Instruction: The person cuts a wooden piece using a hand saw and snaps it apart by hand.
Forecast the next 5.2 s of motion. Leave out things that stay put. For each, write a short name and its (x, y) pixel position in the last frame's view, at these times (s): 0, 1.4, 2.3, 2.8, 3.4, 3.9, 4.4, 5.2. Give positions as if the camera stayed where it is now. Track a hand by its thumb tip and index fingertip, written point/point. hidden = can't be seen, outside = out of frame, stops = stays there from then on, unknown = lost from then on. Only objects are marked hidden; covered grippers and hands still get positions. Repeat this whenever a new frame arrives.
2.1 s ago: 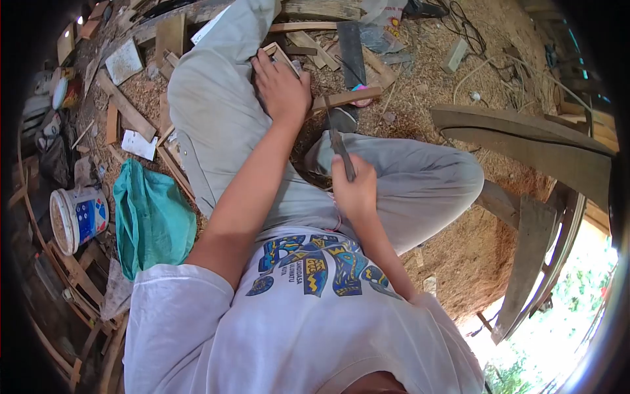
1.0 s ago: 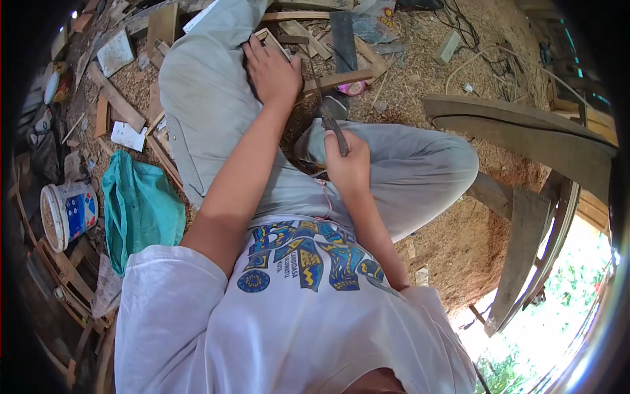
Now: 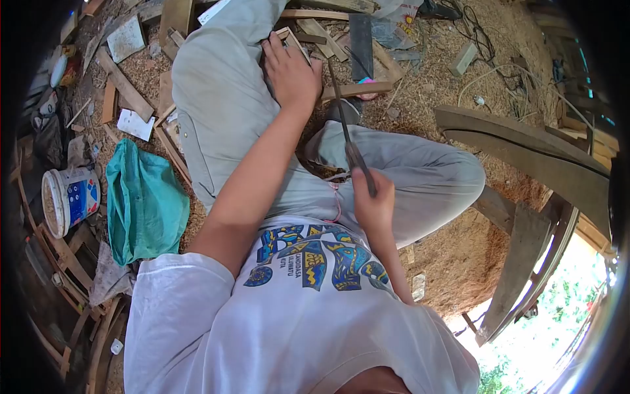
hand saw with dark handle: (348, 140) (354, 147) (343, 116) (354, 150) (341, 120) (351, 144) (342, 107) (340, 108)
right hand: (354, 165)/(356, 180) (363, 179)/(361, 195) (349, 142)/(349, 162) (362, 183)/(362, 198) (345, 147)/(348, 166) (356, 172)/(360, 191) (349, 138)/(355, 160) (346, 143)/(345, 158)

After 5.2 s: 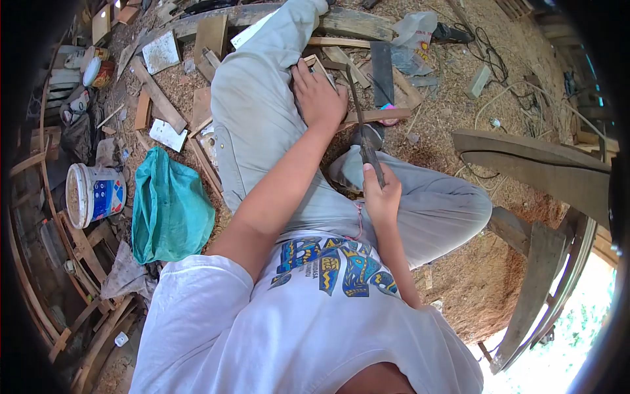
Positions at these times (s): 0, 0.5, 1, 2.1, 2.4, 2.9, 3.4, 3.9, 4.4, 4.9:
hand saw with dark handle: (362, 130) (389, 133) (387, 154) (371, 170) (371, 170) (369, 162) (365, 145) (369, 164) (363, 130) (377, 149)
right hand: (367, 163)/(367, 177) (382, 175)/(382, 186) (378, 207)/(388, 213) (376, 205)/(378, 219) (374, 206)/(378, 221) (373, 194)/(375, 208) (367, 177)/(369, 191) (373, 192)/(374, 206) (365, 159)/(369, 175) (373, 181)/(375, 198)

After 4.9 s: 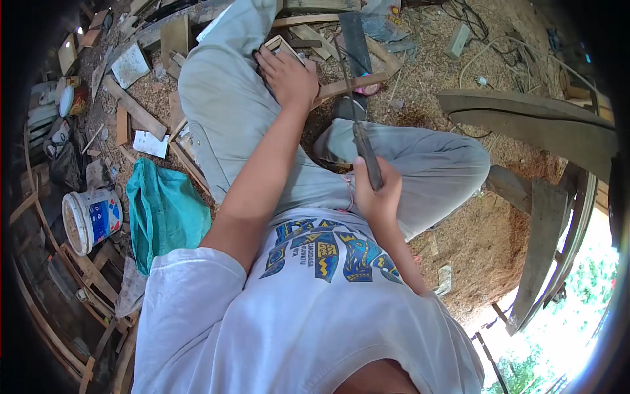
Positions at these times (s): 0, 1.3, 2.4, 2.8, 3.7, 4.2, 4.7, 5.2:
hand saw with dark handle: (355, 120) (355, 133) (348, 126) (352, 132) (342, 111) (347, 119) (355, 135) (344, 111)
left hand: (306, 57)/(280, 53) (320, 98)/(316, 88) (308, 54)/(274, 36) (305, 55)/(273, 36) (306, 56)/(274, 38) stops
right hand: (355, 154)/(361, 170) (359, 167)/(363, 182) (360, 158)/(363, 172) (364, 164)/(367, 181) (355, 138)/(359, 155) (359, 147)/(363, 164) (366, 164)/(366, 177) (350, 136)/(353, 151)

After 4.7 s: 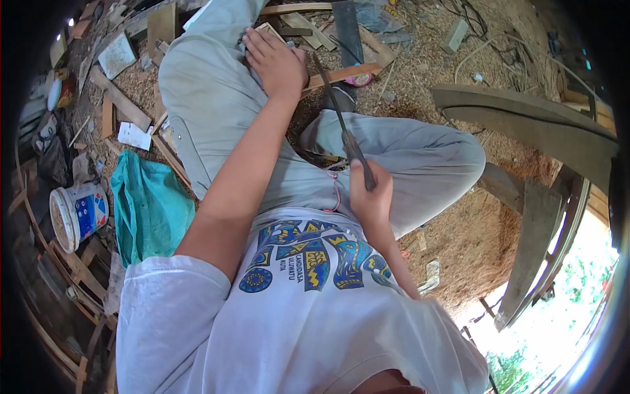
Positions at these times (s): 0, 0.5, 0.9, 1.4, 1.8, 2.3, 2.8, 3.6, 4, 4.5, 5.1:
hand saw with dark handle: (344, 128) (333, 103) (332, 104) (346, 140) (341, 138) (329, 95) (345, 134) (342, 125) (338, 122) (337, 103) (333, 109)
thin wooden strip: (339, 75) (338, 76) (339, 78) (339, 77) (340, 76) (339, 73) (341, 77) (339, 75) (339, 75) (337, 76) (343, 111)
right hand: (354, 159)/(354, 173) (338, 130)/(341, 145) (340, 135)/(340, 149) (356, 173)/(357, 188) (354, 171)/(356, 184) (339, 131)/(344, 146) (352, 166)/(354, 181) (352, 157)/(354, 175) (343, 147)/(345, 163) (343, 130)/(343, 151) (338, 143)/(336, 163)

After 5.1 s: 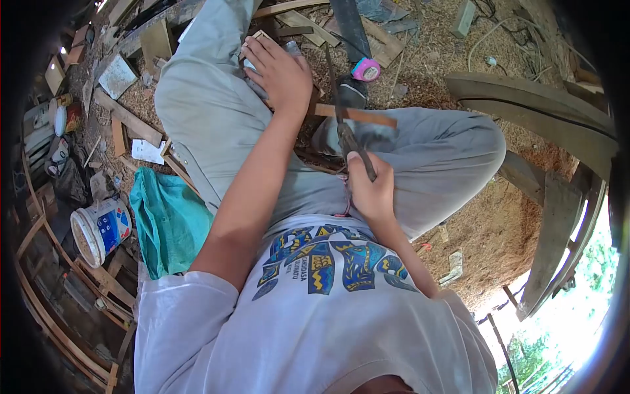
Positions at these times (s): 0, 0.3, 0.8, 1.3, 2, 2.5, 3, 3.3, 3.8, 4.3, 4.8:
hand saw with dark handle: (340, 118) (339, 115) (339, 110) (392, 106) (370, 114) (347, 124) (348, 135) (347, 143) (346, 145) (343, 125) (339, 119)
thin wooden strip: (352, 114) (352, 108) (348, 108) (343, 112) (350, 93) (349, 89) (350, 87) (351, 87) (352, 87) (351, 85) (350, 94)
left hand: (295, 52)/(260, 35) (295, 50)/(257, 34) (288, 45)/(259, 33) (314, 109)/(315, 101) (316, 103)/(315, 87) (307, 72)/(301, 60) (298, 48)/(252, 36) (297, 51)/(254, 35) (295, 50)/(256, 33) (297, 50)/(258, 33) (294, 49)/(262, 36)
right hand: (348, 154)/(348, 174) (346, 147)/(342, 164) (333, 126)/(335, 144) (378, 145)/(376, 151) (364, 154)/(366, 161) (353, 175)/(361, 184) (360, 177)/(365, 188) (359, 187)/(361, 196) (356, 183)/(359, 193) (349, 163)/(356, 176) (345, 150)/(351, 164)

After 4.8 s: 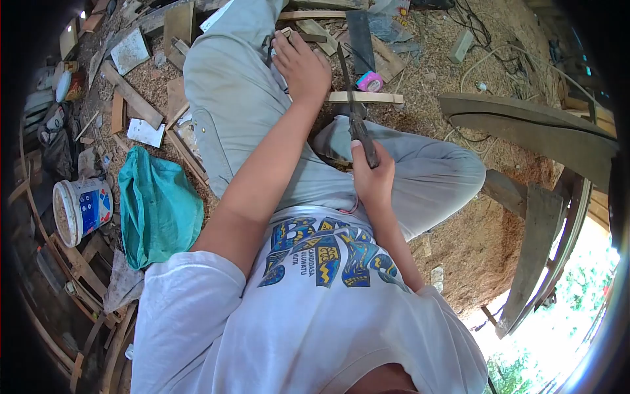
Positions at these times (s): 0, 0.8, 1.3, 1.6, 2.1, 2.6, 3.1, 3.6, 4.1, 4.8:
hand saw with dark handle: (352, 112) (355, 122) (363, 137) (363, 132) (362, 125) (355, 103) (356, 108) (358, 108) (353, 94) (359, 112)
thin wooden strip: (359, 97) (362, 84) (362, 80) (363, 84) (363, 83) (360, 84) (354, 93) stops
left hand: (316, 49)/(291, 32) (325, 58)/(317, 57) (325, 61)/(316, 51) (323, 61)/(312, 47) (323, 64)/(307, 43) (316, 50)/(298, 35) (320, 53)/(292, 33) (323, 57)/(289, 29) (323, 55)/(291, 27) (322, 58)/(310, 44)
right hand: (355, 140)/(358, 155) (353, 154)/(358, 167) (365, 167)/(368, 181) (367, 163)/(371, 177) (368, 156)/(373, 173) (364, 132)/(368, 150) (362, 135)/(365, 153) (363, 137)/(366, 156) (354, 119)/(357, 134) (360, 142)/(358, 155)

